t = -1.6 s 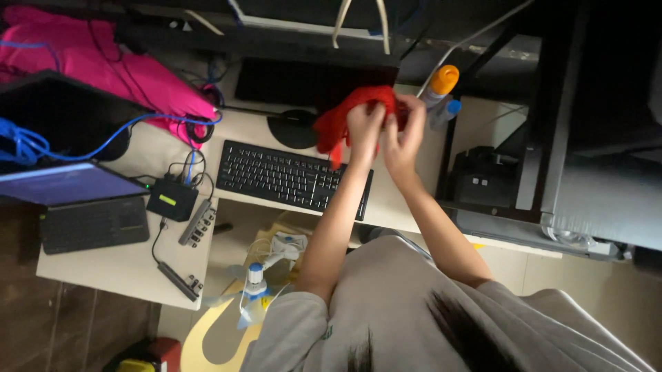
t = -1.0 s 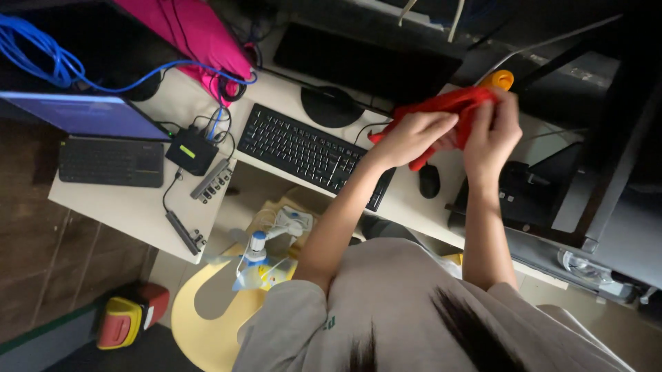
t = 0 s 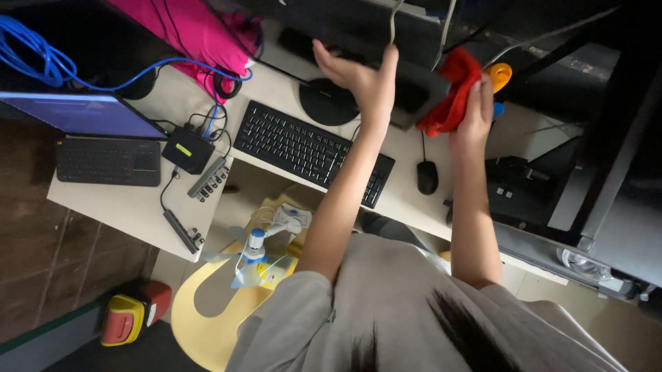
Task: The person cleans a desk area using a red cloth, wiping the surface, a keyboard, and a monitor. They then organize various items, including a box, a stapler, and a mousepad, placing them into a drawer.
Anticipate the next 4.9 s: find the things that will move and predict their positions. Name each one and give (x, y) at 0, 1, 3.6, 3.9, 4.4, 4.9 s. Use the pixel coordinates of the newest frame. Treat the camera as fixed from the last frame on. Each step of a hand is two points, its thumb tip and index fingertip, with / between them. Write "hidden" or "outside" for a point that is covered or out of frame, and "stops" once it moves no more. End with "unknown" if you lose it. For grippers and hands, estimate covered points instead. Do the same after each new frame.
red cloth: (453, 93) (340, 58) hidden (242, 42) (221, 33) (229, 35)
black computer monitor: (346, 46) (328, 83) (274, 107) (276, 111) (273, 110) (271, 111)
left hand: (392, 45)/(311, 42) (372, 115)/(318, 90) (275, 125)/(222, 91) (270, 123)/(222, 94) (267, 128)/(216, 94) (270, 130)/(218, 100)
right hand: (480, 85)/(471, 71) (337, 79)/(327, 69) unknown

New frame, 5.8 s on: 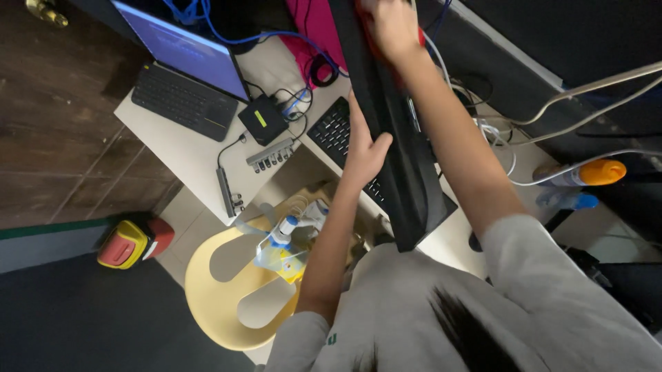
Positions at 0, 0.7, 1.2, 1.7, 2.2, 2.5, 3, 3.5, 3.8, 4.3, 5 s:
red cloth: hidden (433, 126) (414, 129) (444, 191) (445, 156) (444, 190) (420, 195) (386, 71) (395, 85) (401, 64) (421, 137)
black computer monitor: (391, 119) (385, 116) (379, 115) (383, 129) (377, 122) (379, 127) (369, 110) (379, 121) (377, 110) (380, 106) (370, 107)
left hand: (385, 133)/(351, 90) (380, 127)/(351, 86) (376, 118)/(347, 77) (371, 124)/(342, 81) (367, 121)/(336, 79) (366, 123)/(335, 83) (362, 132)/(332, 89) (374, 142)/(342, 94) (374, 136)/(342, 88) (379, 135)/(345, 87) (365, 140)/(335, 95)

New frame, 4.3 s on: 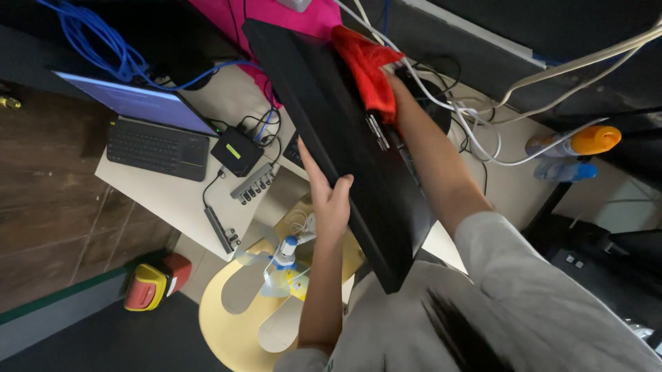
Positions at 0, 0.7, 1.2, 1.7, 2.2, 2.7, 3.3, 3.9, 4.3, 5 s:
red cloth: (367, 68) (403, 142) (409, 136) (416, 135) (416, 147) (384, 82) (395, 81) (405, 116) (417, 110) (428, 128)
left hand: (347, 176)/(300, 134) (336, 180)/(293, 141) (328, 181)/(289, 138) (338, 178)/(299, 130) (342, 181)/(302, 135) (328, 185)/(287, 136) (340, 182)/(297, 135) (331, 179)/(290, 138) (332, 176)/(293, 135) (329, 171)/(291, 130)
right hand: (361, 84)/(353, 80) (405, 159)/(406, 133) (409, 130)/(410, 111) (401, 157)/(394, 142) (382, 112)/(389, 105) (367, 68)/(371, 40) (364, 62)/(354, 41) (370, 105)/(367, 89) (386, 105)/(387, 87) (411, 163)/(406, 152)

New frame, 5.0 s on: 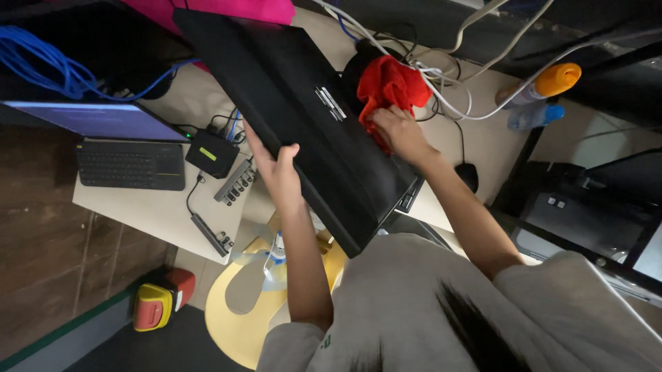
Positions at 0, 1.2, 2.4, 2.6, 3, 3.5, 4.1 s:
red cloth: (391, 93) (410, 133) (416, 141) (394, 132) (384, 102) (380, 110) (387, 105)
black computer monitor: (302, 124) (302, 126) (307, 126) (305, 128) (305, 124) (320, 122) (312, 124)
left hand: (293, 150)/(247, 115) (290, 142)/(246, 105) (293, 146)/(251, 108) (291, 148)/(249, 107) (298, 149)/(252, 108) (317, 140)/(267, 105) (310, 149)/(261, 109)
right hand: (381, 131)/(373, 121) (412, 178)/(404, 167) (426, 151)/(422, 143) (384, 144)/(382, 124) (366, 107)/(366, 90) (369, 99)/(366, 84) (383, 98)/(386, 84)

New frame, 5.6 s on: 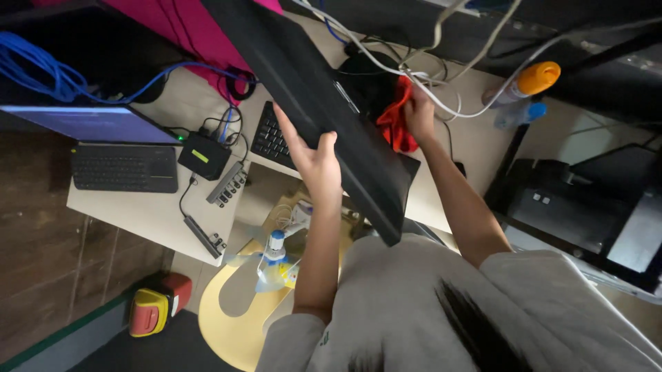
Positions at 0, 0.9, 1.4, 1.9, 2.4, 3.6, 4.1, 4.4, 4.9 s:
red cloth: (399, 119) (469, 174) (453, 139) (440, 132) (421, 129) (452, 135) (439, 161) (441, 176) (440, 141)
black computer monitor: (323, 109) (363, 64) (356, 67) (355, 70) (344, 72) (353, 49) (376, 62) (383, 59) (388, 50)
left hand: (332, 137)/(279, 102) (384, 56)/(324, 33) (374, 68)/(316, 38) (378, 71)/(321, 40) (378, 78)/(318, 43) (391, 56)/(329, 21) (390, 38)/(328, 3) (397, 30)/outside (392, 17)/(320, 16)
right hand: (408, 104)/(407, 94) (445, 125)/(445, 122) (407, 106)/(407, 86) (403, 92)/(403, 82) (404, 95)/(399, 81) (406, 95)/(410, 87) (432, 137)/(436, 127) (427, 152)/(443, 151) (440, 111)/(461, 100)

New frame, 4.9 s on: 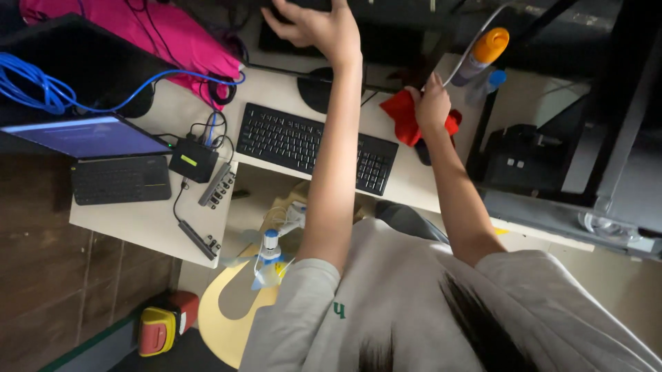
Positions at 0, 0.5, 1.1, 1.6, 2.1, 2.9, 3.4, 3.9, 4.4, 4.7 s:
red cloth: (412, 116) (427, 148) (387, 141) (358, 114) (320, 98) (377, 189) (400, 200) (487, 276) (599, 323) (651, 332)
black computer monitor: (346, 31) (336, 43) stops
black full-size keyboard: (316, 148) (316, 148) (310, 140) (311, 149) (312, 139) (316, 132) stops
left hand: outside (313, 126)/(288, 119) (324, 158)/(304, 157) (323, 169)/(299, 165) (326, 166)/(302, 160) (333, 179)/(323, 164) (397, 193)/(398, 177) (492, 279)/(500, 257) (603, 330)/(628, 324) outside
right hand: (407, 87)/(425, 73) (393, 139)/(401, 131) (359, 152)/(353, 131) (311, 107)/(322, 81) (303, 103)/(288, 95) (380, 185)/(380, 164) (418, 199)/(421, 190) (501, 285)/(514, 266) (591, 328)/(609, 329) (612, 343)/(635, 334)

